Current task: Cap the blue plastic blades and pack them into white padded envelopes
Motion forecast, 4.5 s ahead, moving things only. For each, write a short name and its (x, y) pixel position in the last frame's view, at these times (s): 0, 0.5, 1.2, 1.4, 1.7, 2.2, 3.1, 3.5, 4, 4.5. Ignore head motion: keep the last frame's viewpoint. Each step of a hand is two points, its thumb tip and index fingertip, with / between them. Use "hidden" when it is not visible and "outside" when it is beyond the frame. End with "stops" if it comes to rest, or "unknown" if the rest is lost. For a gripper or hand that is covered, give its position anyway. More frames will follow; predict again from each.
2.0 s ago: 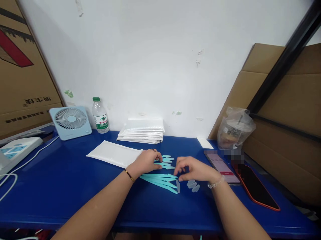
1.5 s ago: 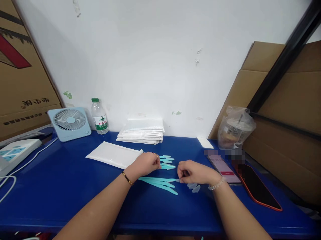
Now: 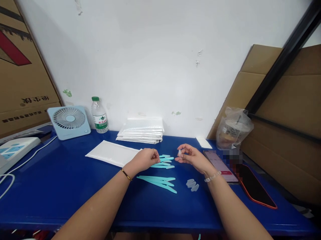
blue plastic blade: (157, 178) (157, 178) (157, 178) (161, 179) (159, 174) (163, 171) hidden hidden hidden hidden
blue plastic blade: (156, 181) (156, 181) (156, 181) (156, 181) (156, 181) (156, 181) (162, 175) (164, 175) hidden hidden
blue plastic blade: (158, 185) (158, 185) (158, 185) (158, 185) (158, 185) (158, 185) (158, 185) (158, 185) (162, 186) (162, 171)
clear plastic blade cap: hidden hidden hidden (190, 183) (178, 172) (171, 171) hidden hidden hidden hidden
clear plastic blade cap: hidden hidden hidden hidden (192, 186) (192, 186) (184, 179) (175, 175) hidden hidden
clear plastic blade cap: (195, 188) (195, 188) (195, 188) (195, 188) (195, 188) (195, 188) (195, 188) (195, 188) (197, 191) (181, 171)
left hand: (160, 160)/(158, 162) (162, 160)/(159, 161) (161, 161)/(160, 160) (162, 175)/(162, 171) (160, 170)/(159, 171) (162, 173)/(162, 172) (162, 176)/(160, 176) (163, 176)/(162, 176) (163, 190)/(162, 185) (162, 175)/(160, 174)
right hand: (180, 154)/(178, 150) (180, 151)/(183, 154) (178, 161)/(179, 160) (192, 183)/(191, 178) (181, 173)/(181, 172) (175, 171)/(175, 172) (186, 182)/(187, 180) (175, 177)/(177, 177) (197, 195)/(194, 187) (181, 173)/(183, 174)

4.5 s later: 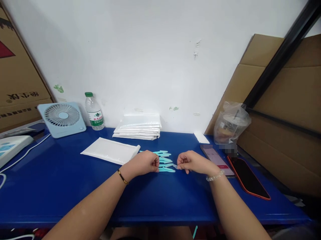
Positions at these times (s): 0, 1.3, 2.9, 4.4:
white padded envelope: (110, 151) (110, 151) (110, 151) (147, 154)
bunch of blue plastic blades: (164, 159) (161, 162) outside (154, 134)
left hand: (159, 171)/(157, 170) (159, 173)/(158, 153) (194, 233)/(178, 225) (160, 150)/(155, 125)
right hand: (178, 169)/(180, 170) (169, 178)/(164, 151) (178, 199)/(177, 199) (140, 133)/(146, 133)

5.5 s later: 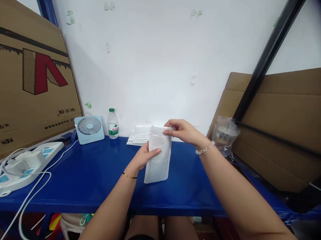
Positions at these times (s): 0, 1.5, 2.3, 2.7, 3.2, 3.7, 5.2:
white padded envelope: (159, 155) (180, 146) (180, 143) stops
white padded envelope: hidden hidden (147, 146) (147, 145) (147, 138) (142, 125) (119, 149)
left hand: (160, 150)/(161, 142) (159, 157)/(159, 156) (142, 139)/(150, 140) (152, 141)/(151, 139) (154, 138)/(151, 134) (152, 132)/(146, 124) (167, 171)/(164, 158)
right hand: (165, 132)/(164, 130) (190, 145)/(192, 144) (166, 146)/(164, 142) (170, 163)/(168, 148) (163, 167)/(162, 154) (163, 168)/(161, 155) (180, 171)/(178, 165)

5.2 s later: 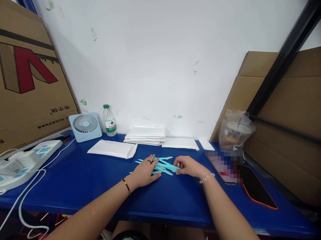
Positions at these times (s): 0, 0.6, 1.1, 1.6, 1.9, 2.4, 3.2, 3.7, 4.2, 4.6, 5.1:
blue plastic blade: hidden (162, 163) (163, 160) (158, 155) (159, 155) (159, 155) (159, 155) (159, 155) (159, 155) (159, 155) hidden
left hand: (161, 175)/(160, 159) (167, 173)/(167, 159) (160, 159)/(159, 160) (158, 160)/(156, 159) (162, 164)/(160, 165) (160, 166)/(158, 164) (158, 160)/(156, 159) (157, 158)/(156, 159) (161, 164)/(159, 165) (156, 169)/(154, 167) (161, 158)/(159, 157)
right hand: (177, 174)/(175, 168) (173, 170)/(170, 165) (175, 165)/(176, 163) (171, 165)/(172, 163) (170, 163)/(172, 165) (173, 168)/(173, 167) (174, 166)/(175, 164) (179, 162)/(180, 162) (175, 167)/(177, 167) (172, 164)/(173, 165) (176, 161)/(178, 162)

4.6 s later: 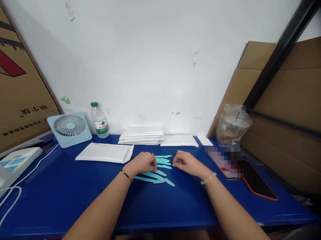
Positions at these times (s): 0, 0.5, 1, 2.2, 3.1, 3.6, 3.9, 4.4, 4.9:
blue plastic blade: hidden hidden hidden hidden (157, 158) (158, 153) (160, 153) (162, 153) (172, 148)
clear plastic blade cap: hidden hidden hidden hidden hidden (178, 153) (175, 151) (171, 153) (180, 148)
left hand: (157, 172)/(155, 170) (162, 160)/(160, 159) (161, 172)/(160, 170) (151, 183)/(153, 174) (158, 158)/(157, 160) (157, 155)/(158, 154) (157, 154)/(158, 153) (158, 155)/(159, 154) (168, 178)/(169, 154)
right hand: (174, 165)/(175, 166) (178, 161)/(180, 162) (167, 173)/(169, 173) (177, 160)/(178, 162) (177, 157)/(175, 159) (178, 149)/(178, 152) (179, 149)/(179, 152) (175, 151)/(176, 153) (183, 145)/(183, 149)

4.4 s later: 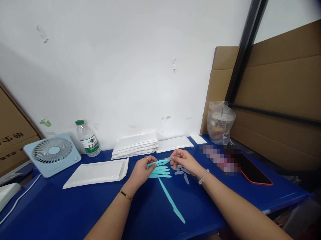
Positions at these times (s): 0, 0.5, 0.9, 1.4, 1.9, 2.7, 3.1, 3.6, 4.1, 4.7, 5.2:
blue plastic blade: (171, 200) (170, 199) (173, 194) hidden hidden hidden hidden hidden hidden hidden hidden
blue plastic blade: (157, 163) (167, 155) (163, 159) stops
blue plastic blade: hidden hidden hidden hidden hidden hidden (158, 171) (157, 166) (159, 164) stops
clear plastic blade cap: (168, 160) (176, 152) (171, 159) hidden hidden hidden hidden hidden hidden hidden hidden
clear plastic blade cap: hidden hidden hidden hidden hidden hidden (175, 162) (172, 161) (169, 161) stops
left hand: (155, 164)/(157, 163) (168, 188)/(166, 161) (170, 197)/(172, 176) (162, 168)/(161, 170) (156, 164)/(156, 166) (155, 170)/(155, 168) (157, 171)/(155, 174) (155, 166)/(154, 169) (158, 166)/(156, 169) (157, 165)/(156, 168) (155, 167)/(154, 166)
right hand: (171, 157)/(172, 159) (178, 149)/(179, 152) (175, 156)/(176, 157) (177, 158)/(176, 160) (177, 156)/(174, 154) (176, 157)/(175, 156) (176, 163)/(177, 164) (174, 160)/(172, 160) (171, 162)/(171, 160) (171, 161)/(171, 159) (173, 163)/(173, 160)

